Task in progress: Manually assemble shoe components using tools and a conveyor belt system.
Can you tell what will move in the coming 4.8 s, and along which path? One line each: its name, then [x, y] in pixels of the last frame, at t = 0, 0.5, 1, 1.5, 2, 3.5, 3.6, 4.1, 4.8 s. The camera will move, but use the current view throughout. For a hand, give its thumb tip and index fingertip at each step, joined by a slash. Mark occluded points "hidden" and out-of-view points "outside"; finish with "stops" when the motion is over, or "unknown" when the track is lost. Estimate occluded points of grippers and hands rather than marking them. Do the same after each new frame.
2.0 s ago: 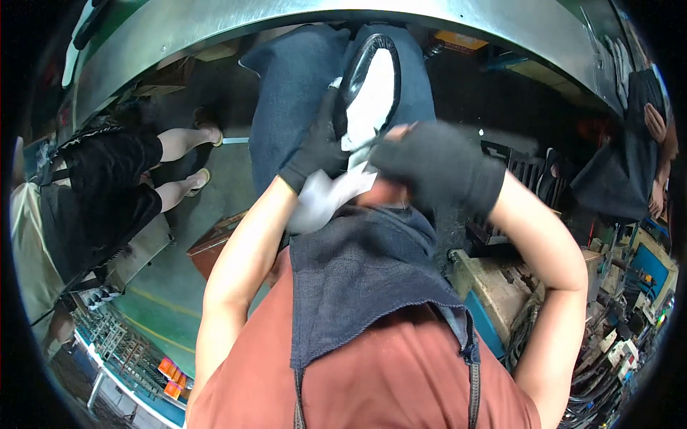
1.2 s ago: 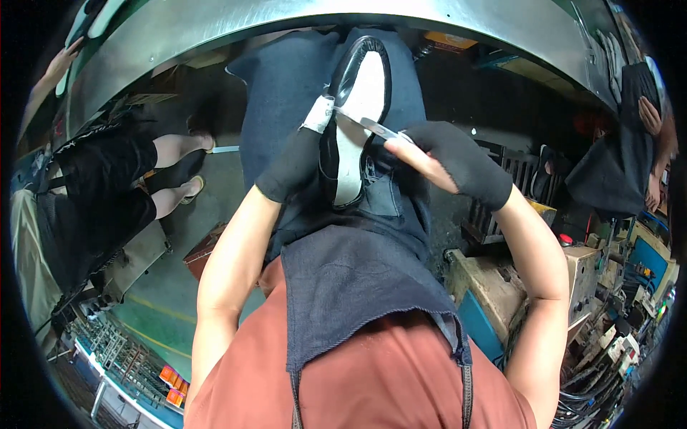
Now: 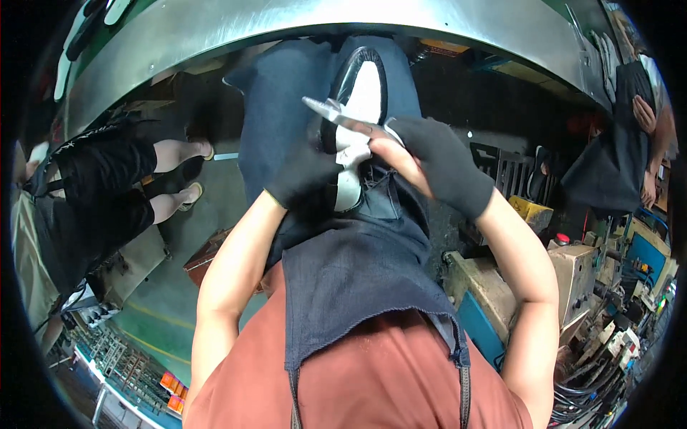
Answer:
metal lasting pliers: [356, 124] [425, 151] [428, 145] [443, 166] [431, 142] [350, 158] [346, 161] [337, 153] [356, 108]
black shoe with white insole: [355, 127] [329, 116] hidden hidden hidden hidden hidden hidden hidden
black shoe with white insole: [118, 10] [118, 10] [118, 10] outside outside [305, 146] [312, 148] [321, 138] [334, 132]
left hand: [359, 160]/[347, 118] [329, 124]/[333, 107] outside [146, 1]/[125, 13] [145, 5]/outside [287, 71]/[328, 79] [296, 69]/[337, 80] [301, 72]/[342, 83] [317, 122]/[311, 93]
right hand: [377, 144]/[392, 148] [435, 152]/[405, 191] [435, 146]/[409, 183] [447, 168]/[421, 188] [439, 149]/[410, 183] [355, 171]/[343, 184] [358, 166]/[345, 183] [339, 177]/[342, 196] [365, 102]/[354, 140]

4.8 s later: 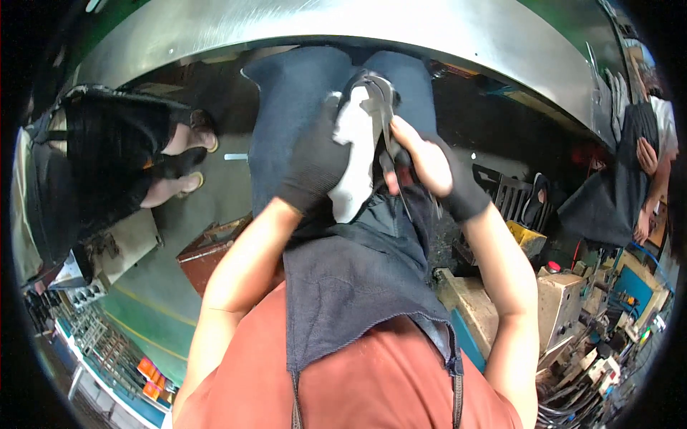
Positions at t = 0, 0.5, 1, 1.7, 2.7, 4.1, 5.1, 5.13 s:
metal lasting pliers: [385, 129] [373, 144] [381, 101] [367, 190] [390, 180] [366, 212] [387, 169] [390, 167]
black shoe with white insole: [359, 148] [362, 141] [356, 144] [364, 146] [365, 137] [362, 140] [382, 130] [381, 128]
left hand: [339, 133]/[336, 103] [360, 164]/[331, 124] [353, 133]/[333, 102] [337, 176]/[355, 171] [344, 175]/[351, 170] [362, 209]/[347, 169] [369, 184]/[346, 141] [368, 182]/[346, 138]
right hand: [396, 124]/[378, 159] [383, 157]/[410, 162] [396, 129]/[423, 133] [381, 204]/[398, 208] [402, 202]/[413, 207] [375, 225]/[396, 212] [403, 184]/[427, 184] [405, 179]/[427, 176]

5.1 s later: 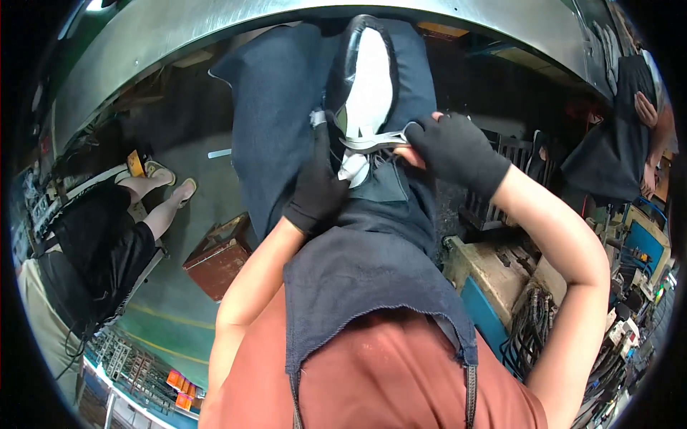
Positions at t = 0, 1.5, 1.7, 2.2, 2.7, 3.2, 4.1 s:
metal lasting pliers: [381, 140] [388, 131] [398, 134] [362, 145] [347, 189] [407, 129] [392, 105]
left hand: [361, 159]/[330, 117] [342, 113]/[354, 99] [349, 111]/[326, 78] [345, 157]/[349, 111] [365, 166]/[343, 95] [329, 109]/[339, 99] [376, 131]/[359, 78]
right hand: [399, 150]/[423, 145] [405, 149]/[427, 146] [417, 153]/[425, 150] [388, 167]/[407, 161] [370, 198]/[393, 178] [427, 150]/[442, 157] [411, 142]/[431, 130]

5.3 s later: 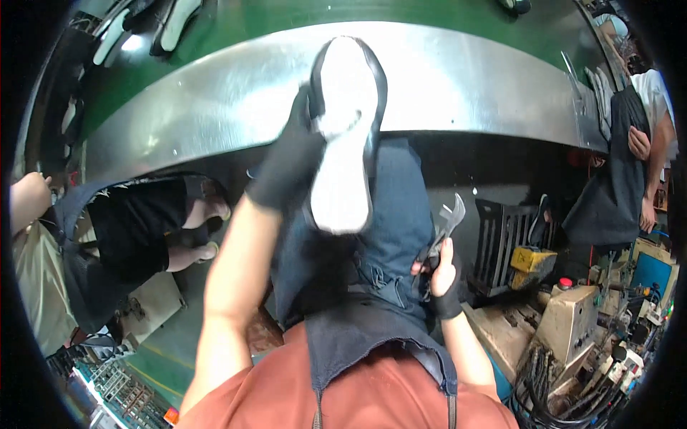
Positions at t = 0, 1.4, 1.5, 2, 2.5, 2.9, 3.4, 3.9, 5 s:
metal lasting pliers: [445, 231] [430, 218] [431, 213] [392, 248] [362, 257] [364, 251] [364, 289] [384, 346] [382, 238]
black shoe with white insole: [346, 134] outside outside hidden hidden hidden hidden hidden hidden
black shoe with white insole: [177, 24] [195, 11] [219, 39] [329, 256] [344, 275] [338, 270] [333, 287] [343, 329] [368, 232]
left hand: [359, 119]/[321, 82] [196, 50]/[192, 42] [188, 100]/[181, 84] [326, 209]/[330, 185] [304, 214]/[358, 201] [312, 208]/[355, 198] [278, 273]/[350, 245] [311, 278]/[362, 293] [356, 259]/[335, 225]
right hand: [450, 237]/[417, 262] [436, 227]/[413, 249] [434, 226]/[414, 247] [399, 271]/[395, 283] [389, 278]/[358, 273] [386, 272]/[362, 285] [364, 305]/[365, 297] [380, 346]/[383, 327] [397, 250]/[413, 246]

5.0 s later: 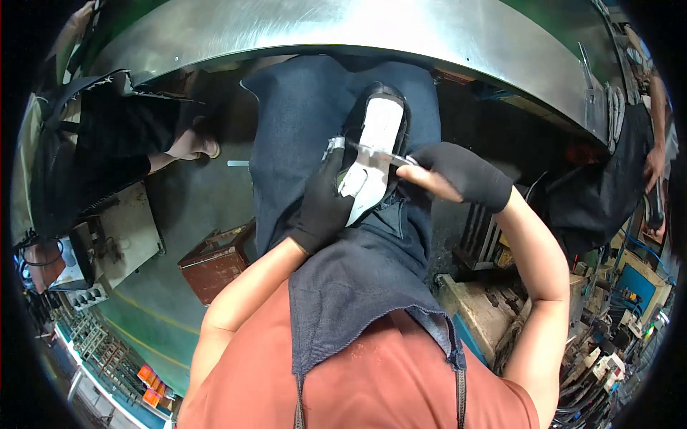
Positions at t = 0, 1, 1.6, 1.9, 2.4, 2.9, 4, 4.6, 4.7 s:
metal lasting pliers: [389, 159] [395, 180] [387, 215] [384, 211] [387, 187] [403, 200] [381, 189] [398, 192] [440, 195]
left hand: [355, 182]/[338, 144] [362, 194]/[342, 151] [360, 226]/[347, 195] [364, 192]/[360, 184] [369, 188]/[364, 168] [349, 194]/[355, 188] [365, 209]/[347, 177] [362, 211]/[339, 174] [335, 219]/[311, 174]
right hand: [405, 171]/[419, 175] [408, 198]/[415, 194] [394, 230]/[409, 229] [391, 226]/[406, 223] [398, 206]/[409, 206] [407, 215]/[413, 224] [388, 215]/[400, 213] [400, 208]/[405, 216] [435, 211]/[430, 224]

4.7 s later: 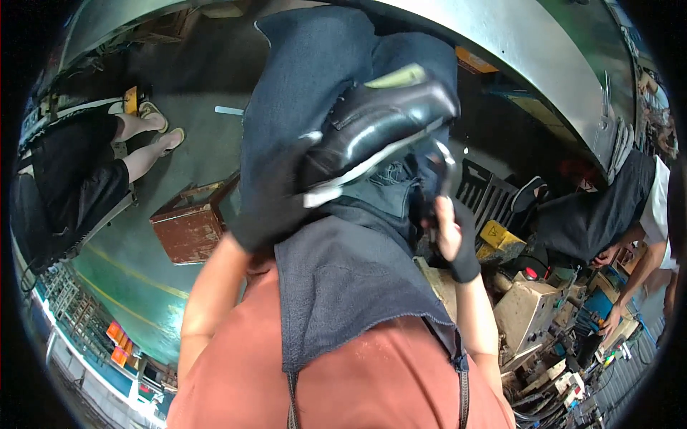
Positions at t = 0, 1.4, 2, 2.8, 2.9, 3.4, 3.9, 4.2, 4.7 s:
metal lasting pliers: [443, 182] [403, 144] [373, 151] [429, 149] [399, 156] [393, 149] [352, 195] [412, 131] [417, 108]
black shoe with white insole: [378, 129] [374, 79] [376, 97] [387, 101] [386, 101] [378, 104] [397, 101] [383, 106] [390, 109]
left hand: [330, 191]/[309, 137] [360, 107]/[333, 70] [356, 92]/[365, 86] [382, 110]/[367, 67] [382, 112]/[369, 67] [353, 119]/[357, 92] [378, 154]/[381, 115] [366, 100]/[383, 94] [394, 124]/[392, 92]
right hand: [436, 199]/[427, 211] [425, 174]/[448, 173] [384, 179]/[397, 177] [441, 170]/[458, 175] [407, 191]/[432, 180] [407, 175]/[421, 171] [398, 185]/[418, 175] [426, 161]/[433, 171] [428, 146]/[430, 153]

